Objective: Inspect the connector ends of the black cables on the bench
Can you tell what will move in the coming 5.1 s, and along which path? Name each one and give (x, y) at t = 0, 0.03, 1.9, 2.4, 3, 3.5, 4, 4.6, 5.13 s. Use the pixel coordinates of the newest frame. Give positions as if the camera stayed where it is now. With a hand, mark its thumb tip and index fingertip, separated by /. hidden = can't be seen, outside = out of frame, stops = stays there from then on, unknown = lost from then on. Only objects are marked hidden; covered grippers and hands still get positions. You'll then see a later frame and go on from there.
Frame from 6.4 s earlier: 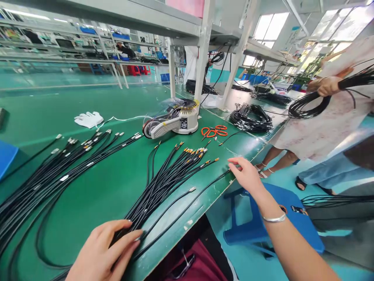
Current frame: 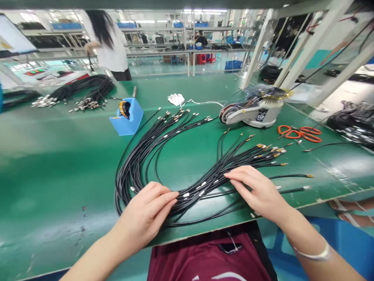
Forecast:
black cable with metal connectors: hidden hidden (290, 148) outside hidden hidden outside outside outside
right hand: (236, 182)/(227, 177) (236, 179)/(227, 175) outside unknown

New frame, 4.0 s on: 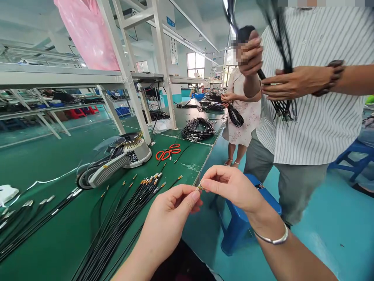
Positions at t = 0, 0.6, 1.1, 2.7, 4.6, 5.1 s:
black cable with metal connectors: (184, 200) (186, 204) (139, 242) hidden hidden (160, 236)
left hand: (202, 192)/(204, 203) (206, 194)/(208, 205) (202, 191)/(203, 201) outside unknown
right hand: (201, 184)/(203, 188) (204, 188)/(209, 194) (200, 185)/(202, 192) unknown

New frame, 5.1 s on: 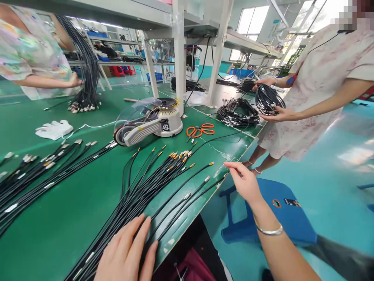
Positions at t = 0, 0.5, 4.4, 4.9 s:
black cable with metal connectors: (181, 213) (184, 210) hidden (160, 260)
left hand: (155, 248)/(151, 221) (161, 239)/(161, 225) unknown
right hand: (231, 168)/(225, 165) (221, 177)/(217, 176) unknown

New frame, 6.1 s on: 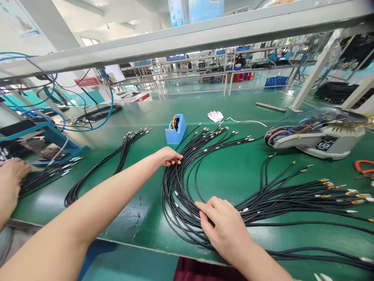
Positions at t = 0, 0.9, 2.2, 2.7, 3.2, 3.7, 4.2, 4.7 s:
black cable with gold-tipped connector: (196, 209) (175, 199) (182, 229) (187, 195) (197, 178) (190, 199) (191, 196) (189, 193)
left hand: (183, 155)/(182, 157) (178, 160)/(178, 163) (174, 187)/(172, 192) (192, 196)/(193, 198) (227, 197)/(220, 196) (231, 204)/(224, 201) (232, 202)/(225, 200) (235, 200)/(226, 196)
right hand: (205, 212)/(197, 206) (168, 178)/(166, 185) (182, 220)/(185, 229) (201, 217)/(204, 213) (230, 211)/(224, 204) (301, 216)/(290, 211) (288, 208)/(280, 202) (274, 203)/(275, 202)

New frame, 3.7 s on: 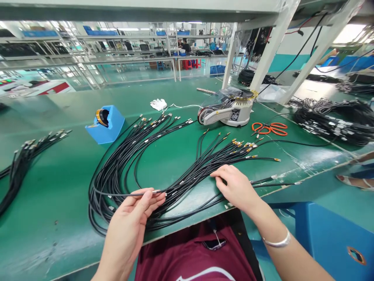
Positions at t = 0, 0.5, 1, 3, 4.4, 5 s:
black cable with gold-tipped connector: (96, 207) (95, 204) (91, 201) (287, 142) (331, 166) (340, 168)
left hand: (152, 192)/(151, 192) (150, 190)/(152, 190) (151, 187)/(152, 186) (311, 161)/(305, 141) (371, 171)/(366, 180) outside/(359, 187)
right hand: (216, 178)/(210, 177) (208, 175)/(203, 173) (201, 175)/(201, 174) (336, 146)/(328, 148) outside outside

